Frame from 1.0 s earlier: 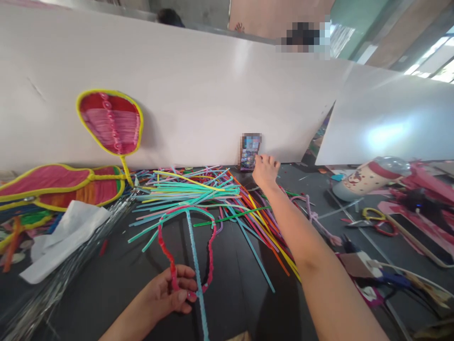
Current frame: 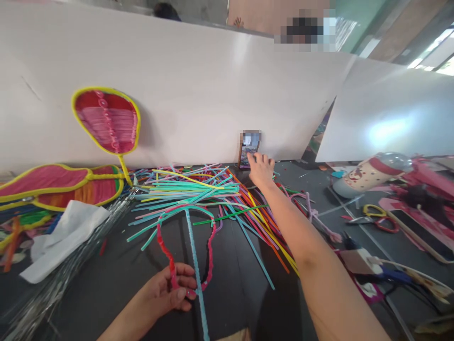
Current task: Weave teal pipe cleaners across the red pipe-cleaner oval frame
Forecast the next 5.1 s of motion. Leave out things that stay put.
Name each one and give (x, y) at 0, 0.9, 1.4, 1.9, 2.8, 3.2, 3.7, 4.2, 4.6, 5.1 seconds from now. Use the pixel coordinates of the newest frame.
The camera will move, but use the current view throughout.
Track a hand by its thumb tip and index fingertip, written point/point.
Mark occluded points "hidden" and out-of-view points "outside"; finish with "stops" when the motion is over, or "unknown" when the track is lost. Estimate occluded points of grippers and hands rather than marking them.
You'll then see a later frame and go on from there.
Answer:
red pipe-cleaner oval frame with blue stem and teal strands: (191, 247) (191, 252) (178, 258) (192, 262) (211, 312) (207, 334) (203, 329) (203, 328) (202, 331) (204, 328)
left hand: (188, 286)/(195, 273) (189, 291)/(196, 274) (174, 302)/(179, 283) (184, 310)/(190, 288) outside/(203, 286) (104, 319)/(167, 255) (170, 277)/(176, 263) (172, 282)/(179, 267) (176, 283)/(181, 270) (167, 276)/(176, 266)
right hand: (255, 166)/(248, 155) (240, 189)/(236, 183) (219, 260)/(217, 249) (205, 281)/(205, 277) (230, 251)/(226, 249) (227, 259)/(221, 258) (221, 259)/(212, 256) (223, 260)/(214, 256) (221, 261)/(211, 256) (225, 256)/(215, 252)

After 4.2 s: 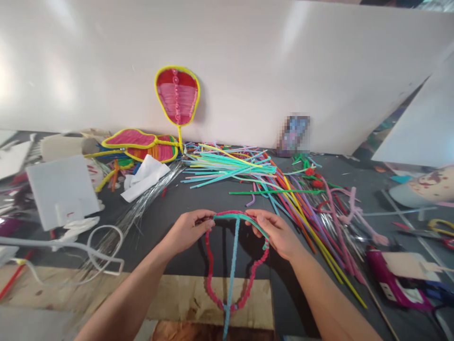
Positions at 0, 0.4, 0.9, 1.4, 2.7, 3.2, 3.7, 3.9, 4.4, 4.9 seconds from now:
red pipe-cleaner oval frame with blue stem and teal strands: (235, 258) (234, 259) (236, 257) (234, 257) (228, 267) (232, 276) stops
left hand: (214, 221)/(217, 216) (218, 222)/(218, 218) (211, 215)/(215, 214) (213, 221)/(214, 218) (232, 222)/(236, 219) (238, 231)/(241, 224) (239, 233)/(242, 224) (239, 236)/(244, 223) stops
right hand: (257, 216)/(247, 213) (255, 216)/(245, 213) (260, 212)/(249, 210) (262, 212)/(250, 210) (253, 221)/(244, 225) (243, 230)/(246, 239) stops

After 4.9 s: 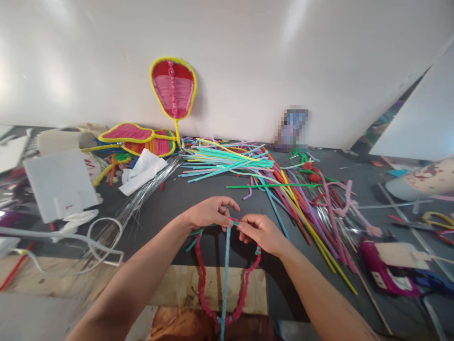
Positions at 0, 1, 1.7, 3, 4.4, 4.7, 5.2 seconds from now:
red pipe-cleaner oval frame with blue stem and teal strands: (227, 267) (236, 255) (233, 253) (236, 259) (246, 244) (246, 245) (245, 249)
left hand: (236, 226)/(239, 213) (217, 211)/(216, 216) (217, 221)/(214, 221) (224, 206)/(225, 202) (215, 211)/(224, 207) (216, 212)/(223, 210) (221, 217)/(223, 225)
right hand: (237, 223)/(240, 233) (250, 217)/(251, 226) (251, 213)/(249, 225) (244, 216)/(246, 223) (261, 206)/(261, 214) (259, 208)/(258, 215) (256, 211)/(255, 218)

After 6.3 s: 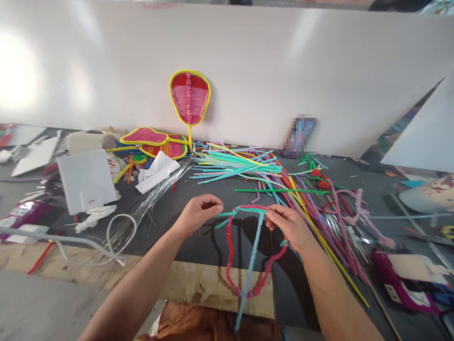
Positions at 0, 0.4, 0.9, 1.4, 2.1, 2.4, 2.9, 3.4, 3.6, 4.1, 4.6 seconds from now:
red pipe-cleaner oval frame with blue stem and teal strands: (255, 248) (254, 252) (254, 253) (257, 255) (251, 243) (251, 256) (245, 265) (236, 266) (234, 266) (228, 260) (224, 254)
left hand: (223, 207)/(223, 208) (228, 217)/(231, 219) (234, 221)/(230, 221) (235, 222)/(228, 230) (229, 211)/(225, 219) (234, 218)/(235, 221) (234, 225)/(229, 232) (234, 225)/(231, 228) (231, 222)/(228, 228) (226, 217)/(222, 224) (220, 210)/(217, 216)
right hand: (267, 211)/(264, 216) (264, 212)/(263, 219) (263, 213)/(261, 219) (265, 214)/(262, 220) (254, 204)/(249, 196) (246, 212)/(241, 213) (243, 221)/(236, 218) (239, 225)/(240, 232) (242, 226)/(244, 234) (245, 224)/(248, 235) (248, 226)/(249, 230)

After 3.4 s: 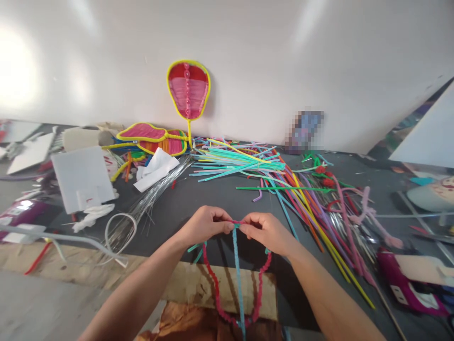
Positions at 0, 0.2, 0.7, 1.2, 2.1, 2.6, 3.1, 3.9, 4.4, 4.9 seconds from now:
red pipe-cleaner oval frame with blue stem and teal strands: (238, 268) (236, 267) (230, 261) (226, 255) (245, 230) (249, 230) (248, 231) (248, 228) (250, 225) (252, 224)
left hand: (235, 225)/(233, 228) (233, 222)/(230, 228) (227, 217)/(223, 223) (221, 210)/(218, 216) (218, 205)/(220, 207) (228, 211)/(227, 215) (230, 212)/(228, 218) (230, 218)/(227, 213) stops
right hand: (241, 225)/(242, 232) (244, 226)/(246, 234) (248, 225)/(250, 236) (250, 226)/(251, 230) (268, 207)/(265, 205) (227, 238)/(222, 223) (236, 228)/(233, 231) (242, 229)/(236, 224) (230, 234)/(229, 222) (234, 232)/(227, 227)

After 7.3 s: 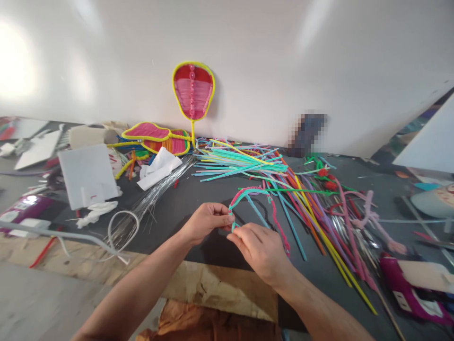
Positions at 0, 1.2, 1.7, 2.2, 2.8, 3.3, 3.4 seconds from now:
red pipe-cleaner oval frame with blue stem and teal strands: (260, 220) (256, 214) (258, 214) (258, 211) stops
left hand: (237, 218)/(232, 222) (234, 224)/(232, 212) (236, 220)/(233, 212) (236, 214)/(231, 213) (238, 215)/(232, 215) (237, 217)/(231, 210) (237, 220)/(231, 209)
right hand: (233, 235)/(235, 237) (239, 229)/(236, 230) (239, 228)/(238, 232) (248, 221)/(242, 213) (245, 223)/(242, 224) (238, 229)/(230, 223) (237, 229)/(231, 223)

